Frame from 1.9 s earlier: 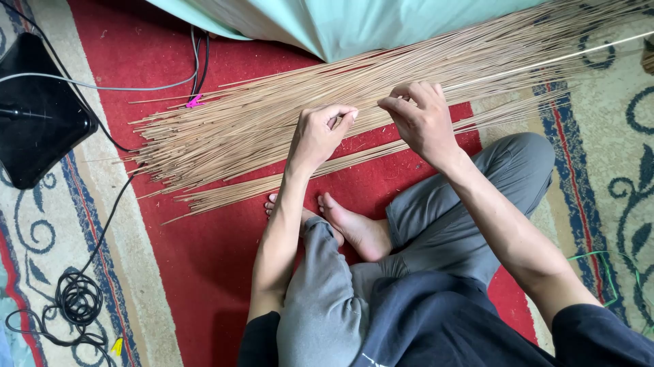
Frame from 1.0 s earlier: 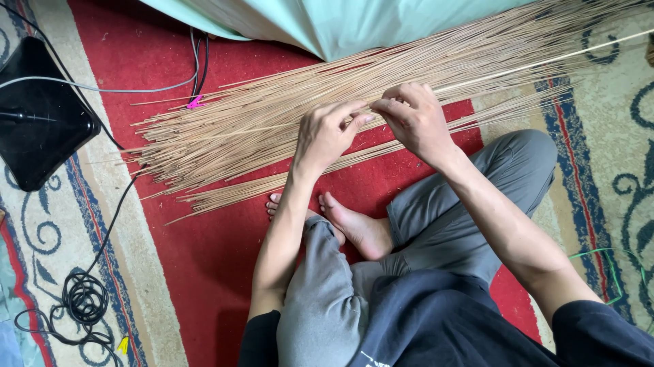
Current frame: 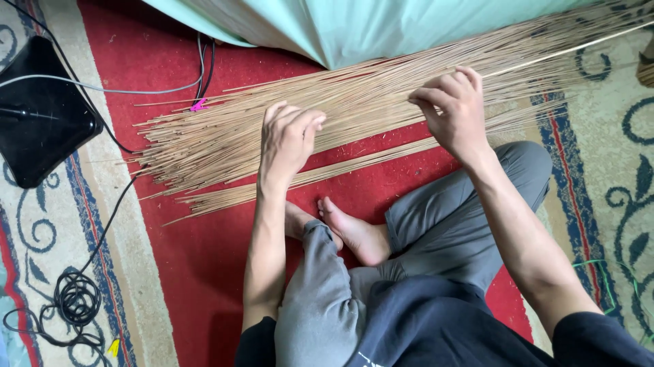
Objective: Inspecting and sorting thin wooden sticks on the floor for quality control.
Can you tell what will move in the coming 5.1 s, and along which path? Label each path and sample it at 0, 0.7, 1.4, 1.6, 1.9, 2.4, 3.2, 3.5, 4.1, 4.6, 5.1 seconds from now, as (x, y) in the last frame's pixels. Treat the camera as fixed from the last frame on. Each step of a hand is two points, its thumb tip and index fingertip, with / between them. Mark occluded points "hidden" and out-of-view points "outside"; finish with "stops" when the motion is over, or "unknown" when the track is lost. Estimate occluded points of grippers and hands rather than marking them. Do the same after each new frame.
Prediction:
thin wooden stick: (409, 100) (403, 110) (404, 113) (404, 110) (399, 91) (401, 116) (399, 115) (401, 118) (400, 114) (397, 118) (399, 112)
left hand: (320, 120)/(324, 118) (334, 136)/(337, 135) (363, 126)/(363, 128) (356, 129)/(354, 130) (335, 125)/(337, 132) (363, 128)/(364, 133) (361, 128)/(363, 132) (364, 129)/(364, 135) (346, 132)/(351, 129) (352, 130)/(356, 130) (347, 128)/(349, 128)
right hand: (412, 96)/(414, 97) (401, 107)/(402, 107) (382, 119)/(381, 120) (404, 106)/(405, 106) (461, 61)/(461, 63) (404, 107)/(401, 110) (412, 105)/(410, 109) (398, 116)/(386, 118) (409, 111)/(408, 107) (390, 120)/(385, 119) (408, 106)/(407, 106)

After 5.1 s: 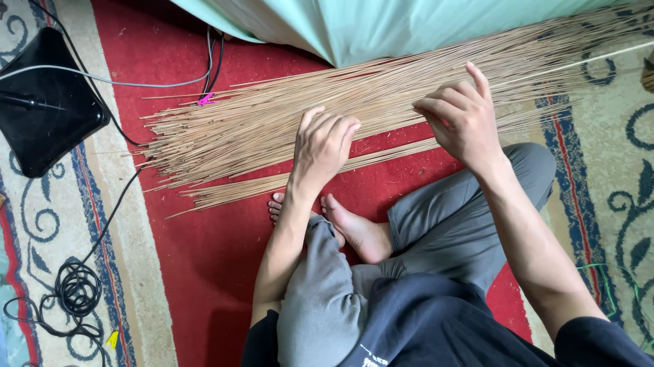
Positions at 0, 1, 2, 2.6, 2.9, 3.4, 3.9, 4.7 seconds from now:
thin wooden stick: (407, 110) (405, 112) (404, 124) (406, 111) (407, 114) (403, 117) (402, 107) (400, 106)
left hand: (355, 124)/(357, 124) (355, 128)/(358, 125) (370, 134)/(373, 131) (350, 132)/(356, 128) (352, 134)/(360, 130) (357, 134)/(363, 130) (350, 131)/(352, 127) (361, 129)/(357, 114)
right hand: (416, 105)/(415, 104) (411, 114)/(411, 112) (394, 129)/(391, 126) (418, 106)/(412, 109) (413, 114)/(402, 118) (386, 123)/(381, 129) (395, 104)/(389, 105) (387, 110)/(383, 117)

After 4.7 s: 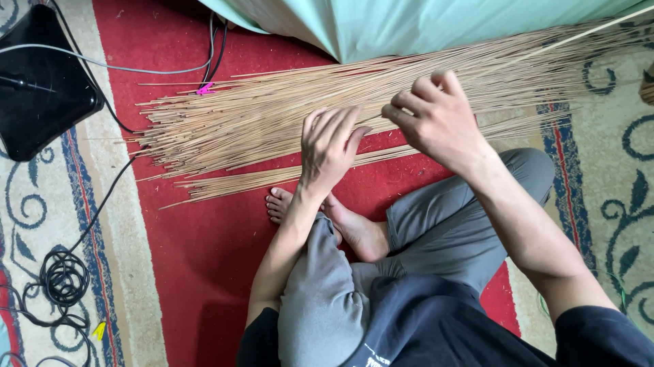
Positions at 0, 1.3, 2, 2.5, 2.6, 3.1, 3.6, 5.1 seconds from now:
thin wooden stick: (409, 104) (376, 149) hidden hidden hidden hidden hidden hidden
left hand: (367, 125)/(365, 109) (328, 158)/(331, 157) (335, 170)/(341, 161) (341, 175)/(348, 162) (342, 176)/(348, 163) (346, 176)/(348, 162) (343, 168)/(341, 164) (341, 173)/(328, 168)
right hand: (396, 107)/(392, 114) (406, 143)/(399, 143) (414, 149)/(406, 142) (416, 157)/(414, 153) (415, 160)/(415, 154) (418, 156)/(419, 148) (422, 155)/(420, 140) (406, 156)/(415, 149)

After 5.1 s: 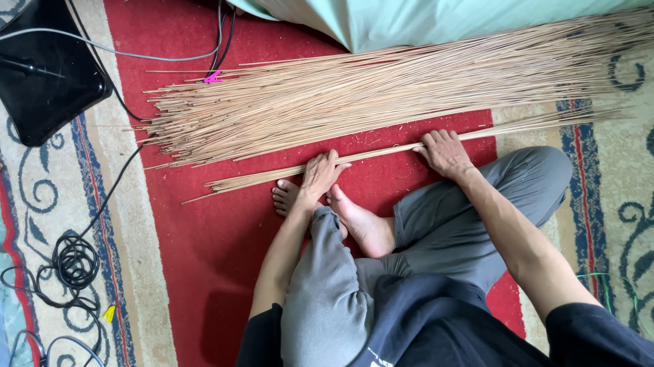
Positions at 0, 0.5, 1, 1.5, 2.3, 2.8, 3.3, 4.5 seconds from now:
left hand: (348, 166)/(334, 160) (344, 158)/(342, 153) (330, 112)/(327, 102) (330, 104)/(326, 96) (306, 96)/(316, 86) (301, 100)/(311, 90) (302, 98)/(310, 92) (340, 107)/(344, 107)
right hand: (416, 149)/(425, 143) (415, 147)/(425, 141) (373, 119)/(378, 98) (345, 111)/(348, 91) (349, 118)/(349, 91) (349, 119)/(348, 91) (347, 119)/(348, 90) (363, 106)/(352, 105)

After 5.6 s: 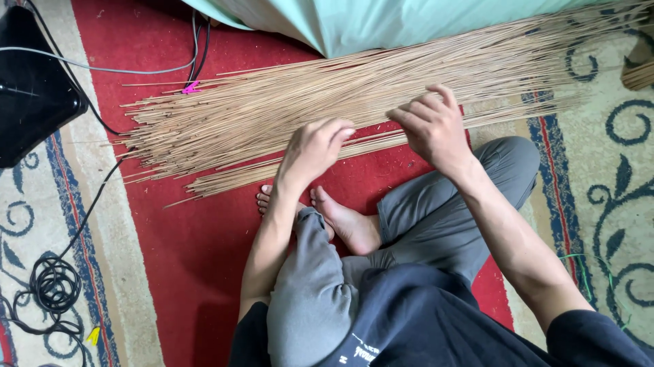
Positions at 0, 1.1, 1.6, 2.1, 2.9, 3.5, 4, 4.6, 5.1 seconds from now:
thin wooden stick: (370, 123) (367, 126) (367, 122) (369, 119) (379, 112) (379, 114) (383, 114) (391, 110) (389, 114)
left hand: (347, 131)/(355, 128) (366, 128)/(366, 122) (360, 125)/(362, 126) (366, 124)/(370, 124) (355, 120)/(362, 117) (362, 124)/(369, 119) (355, 127)/(365, 120) (350, 121)/(353, 114) (352, 125)/(355, 122)
right hand: (398, 113)/(391, 116) (392, 111)/(389, 113) (391, 110)/(389, 112) (387, 120)/(381, 122) (401, 107)/(397, 108) (383, 115)/(378, 112) (397, 107)/(384, 108) (397, 104)/(392, 106) (381, 112)/(384, 112)

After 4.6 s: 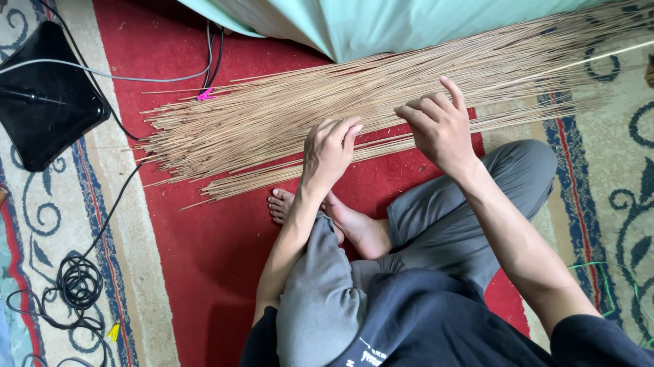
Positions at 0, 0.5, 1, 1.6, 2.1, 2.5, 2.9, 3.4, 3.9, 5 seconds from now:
thin wooden stick: (399, 116) (397, 120) (389, 124) (384, 126) stops
right hand: (404, 110)/(400, 112) (389, 119)/(392, 118) (383, 125)/(386, 124) (386, 124)/(387, 124) (383, 127)/(383, 125) (384, 129)/(383, 128) (380, 129)/(380, 128) (380, 131)/(382, 130) (379, 130)/(380, 131) (383, 128)/(381, 125)

